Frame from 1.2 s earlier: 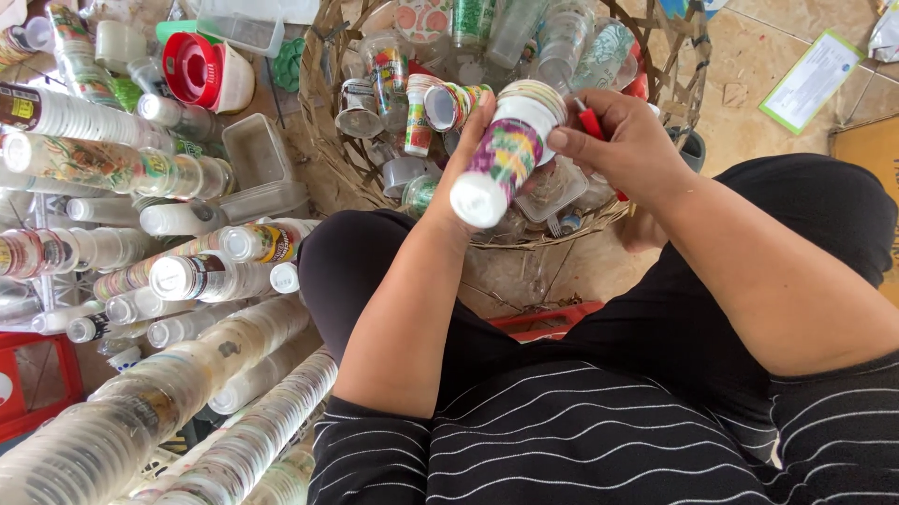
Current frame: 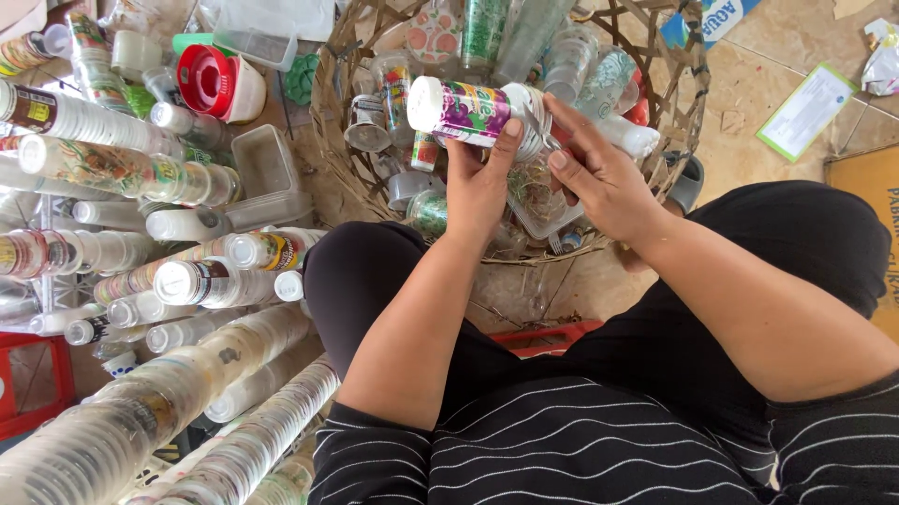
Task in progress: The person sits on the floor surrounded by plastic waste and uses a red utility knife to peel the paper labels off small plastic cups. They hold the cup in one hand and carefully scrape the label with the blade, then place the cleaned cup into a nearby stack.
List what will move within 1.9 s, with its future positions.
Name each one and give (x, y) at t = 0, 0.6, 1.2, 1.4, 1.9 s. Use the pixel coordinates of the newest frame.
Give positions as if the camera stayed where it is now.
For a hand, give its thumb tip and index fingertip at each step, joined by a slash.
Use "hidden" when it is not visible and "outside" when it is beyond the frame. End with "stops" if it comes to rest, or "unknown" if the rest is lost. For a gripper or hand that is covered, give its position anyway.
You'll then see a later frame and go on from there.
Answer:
right hand: (553, 152)/(548, 94) (553, 151)/(541, 110) (542, 147)/(523, 105) (541, 152)/(523, 114) (542, 142)/(528, 104)

